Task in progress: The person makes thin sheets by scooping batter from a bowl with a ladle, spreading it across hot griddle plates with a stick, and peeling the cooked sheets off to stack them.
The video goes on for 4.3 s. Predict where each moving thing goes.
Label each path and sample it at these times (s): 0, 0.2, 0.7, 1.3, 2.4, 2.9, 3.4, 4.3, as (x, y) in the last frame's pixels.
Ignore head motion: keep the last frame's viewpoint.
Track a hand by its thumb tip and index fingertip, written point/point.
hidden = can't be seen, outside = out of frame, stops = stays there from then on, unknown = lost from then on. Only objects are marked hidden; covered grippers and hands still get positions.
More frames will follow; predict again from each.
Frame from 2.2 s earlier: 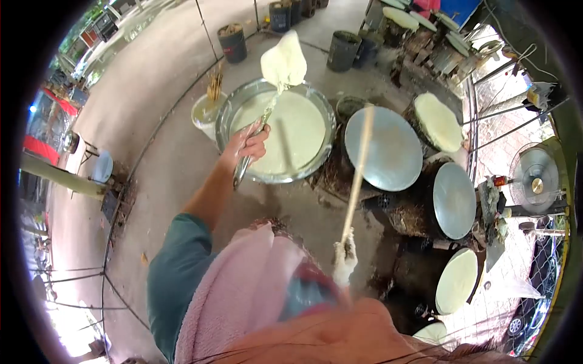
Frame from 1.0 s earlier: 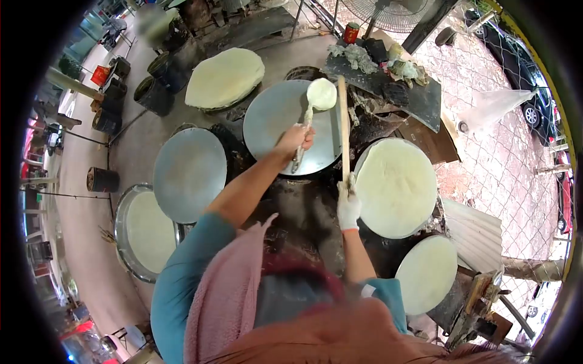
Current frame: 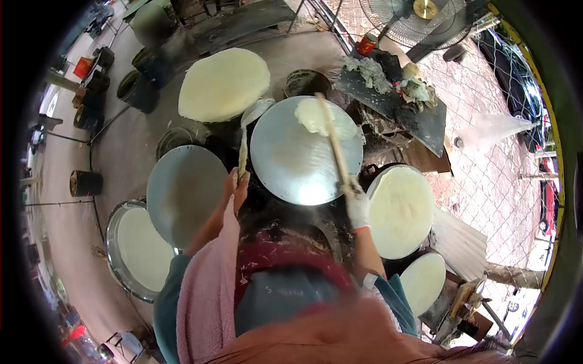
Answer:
metal ladle: (244, 146) (229, 163) (231, 182) (235, 197) (260, 205) (195, 210) (193, 220) (239, 224)
flat wooden spreading stick: (334, 144) (319, 147) (322, 141) (318, 141) (318, 179) (260, 161) (271, 176) (337, 165)
left hand: (244, 172)/(241, 176) (240, 187)/(238, 193) (244, 203)/(243, 210) (247, 215)/(248, 219) (252, 231)/(247, 229) (202, 230)/(202, 230) (204, 246)/(203, 245) (252, 249)/(248, 253)
right hand: (345, 186)/(345, 180) (330, 184)/(328, 186) (355, 171)/(351, 167) (353, 162)/(347, 161) (362, 197)/(355, 189) (257, 190)/(254, 191) (286, 219)/(293, 221) (350, 208)/(361, 197)

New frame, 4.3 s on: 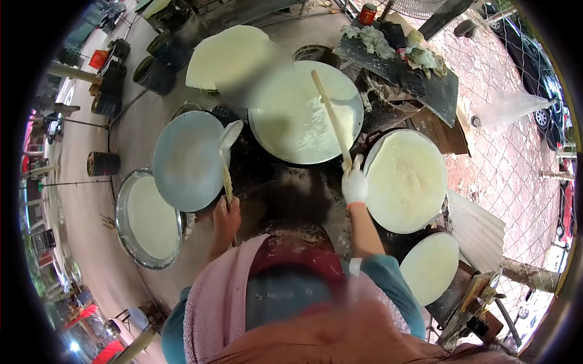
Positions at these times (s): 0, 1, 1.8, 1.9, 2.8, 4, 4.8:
metal ladle: (225, 173) (271, 117) (294, 138) (275, 132) (166, 153) (142, 223) (149, 231)
flat wooden spreading stick: (332, 121) (343, 135) (306, 123) (329, 131) (205, 149) (186, 136) (177, 141)
left hand: (236, 199)/(233, 205) (277, 132)/(273, 140) (297, 140)/(295, 141) (271, 135)/(268, 138) (173, 163)/(172, 165) (152, 230)/(156, 235) (161, 237)/(164, 242)
right hand: (346, 166)/(360, 157) (349, 177)/(347, 173) (314, 180)/(313, 178) (334, 174)/(333, 170) (221, 187)/(228, 182) (208, 160)/(209, 157) (205, 146)/(204, 144)

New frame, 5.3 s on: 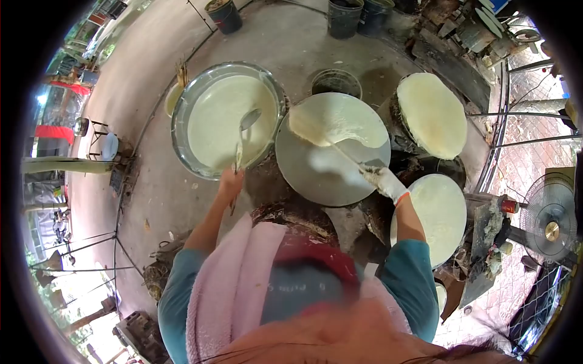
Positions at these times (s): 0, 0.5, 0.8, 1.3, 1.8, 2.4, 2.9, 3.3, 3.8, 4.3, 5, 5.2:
metal ladle: (239, 153) (264, 152) (270, 191) (197, 154) (197, 170) (223, 190) (226, 194) (225, 194) (271, 181) (337, 135) (295, 153) (296, 141)
flat wooden spreading stick: (335, 147) (333, 160) (345, 185) (305, 161) (340, 171) (327, 189) (358, 170) (363, 117) (383, 180) (351, 190) (327, 177) (315, 187)
left hand: (241, 170)/(240, 174) (250, 170)/(247, 168) (249, 205)/(244, 205) (196, 177)/(196, 179) (201, 191)/(200, 196) (230, 214)/(227, 220) (234, 216)/(231, 221) (233, 217)/(232, 222) (273, 202)/(269, 209) (338, 146)/(331, 151) (296, 153)/(294, 159) (281, 146)/(282, 160)
right hand: (367, 176)/(364, 170) (361, 190)/(357, 183) (347, 229)/(345, 221) (286, 185)/(285, 185) (322, 204)/(323, 211) (342, 225)/(346, 224) (369, 212)/(379, 203) (369, 160)/(378, 152) (373, 221)/(373, 214) (350, 235)/(351, 229) (312, 224)/(311, 220) (313, 226)/(318, 221)

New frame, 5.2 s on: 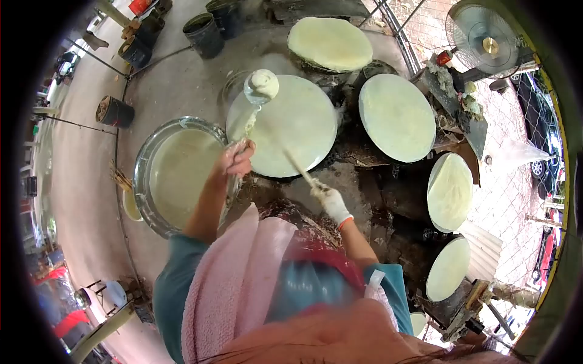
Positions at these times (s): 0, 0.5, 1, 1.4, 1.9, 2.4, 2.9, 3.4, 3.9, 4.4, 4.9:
metal ladle: (250, 126) (396, 157) (465, 176) (469, 171) (473, 203) (452, 308) (440, 331) (443, 324) (443, 314) (433, 321) (418, 331)
flat wooden spreading stick: (291, 159) (460, 215) (497, 210) (495, 218) (468, 336) outside outside outside outside outside outside
thin round pale sheet: (450, 192) (450, 192) (455, 193) (463, 197) (454, 310) outside outside outside outside outside outside
thin round pale sheet: hidden hidden (509, 304) (509, 304) (509, 304) (509, 304) (446, 361) outside outside hidden hidden
left hand: (241, 139)/(251, 147) (382, 156)/(394, 166) (459, 174)/(462, 184) (465, 164)/(466, 173) (471, 201)/(468, 209) (454, 304)/(448, 310) (442, 328)/(436, 331) (444, 322)/(438, 325) (444, 312)/(438, 315) (431, 320)/(427, 324) (415, 332)/(411, 336)
right hand: (317, 188)/(317, 182) (443, 230)/(444, 227) (473, 220)/(473, 220) (479, 223)/(480, 222) (456, 331)/(453, 332) outside outside outside outside outside outside

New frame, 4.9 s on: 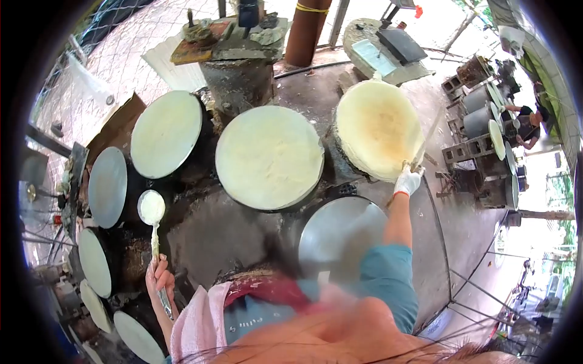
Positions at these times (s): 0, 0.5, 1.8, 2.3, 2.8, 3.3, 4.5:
metal ladle: (155, 246) (155, 348) outside outside outside (92, 253) (78, 224)
flat wooden spreading stick: (427, 138) (389, 171) outside outside (154, 312) (150, 196) (96, 182)
left hand: (150, 265)/(160, 263) (160, 352)/(166, 353) outside outside outside (94, 257)/(98, 258) (81, 229)/(84, 231)
right hand: (410, 165)/(417, 167) (351, 179)/(367, 172) (240, 362)/(236, 357) outside/(199, 363) (191, 324)/(184, 314) (176, 228)/(176, 215) (106, 194)/(109, 193)

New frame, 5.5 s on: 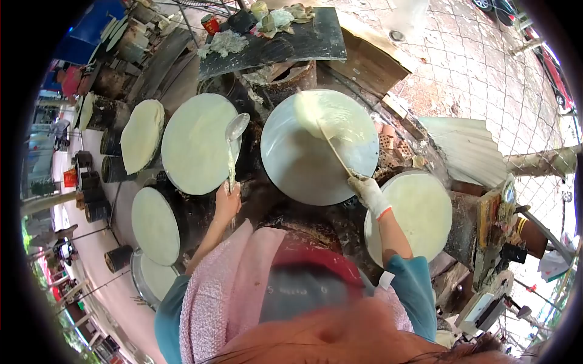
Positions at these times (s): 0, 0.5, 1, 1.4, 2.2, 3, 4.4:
metal ladle: (231, 166) (232, 178) (252, 144) (259, 196) (193, 188) (226, 212) (300, 159)
flat wooden spreading stick: (330, 144) (323, 145) (333, 133) (332, 194) (301, 176) (347, 165) (344, 204)
left hand: (238, 183)/(236, 190) (239, 194)/(236, 200) (250, 164)/(242, 162) (246, 213)/(242, 212) (193, 210)/(195, 209) (231, 232)/(231, 234) (299, 177)/(294, 183)
right hand: (353, 180)/(350, 178) (364, 172)/(360, 167) (370, 168)/(366, 163) (355, 221)/(351, 212) (281, 200)/(279, 203) (344, 213)/(345, 217) (344, 235)/(342, 229)

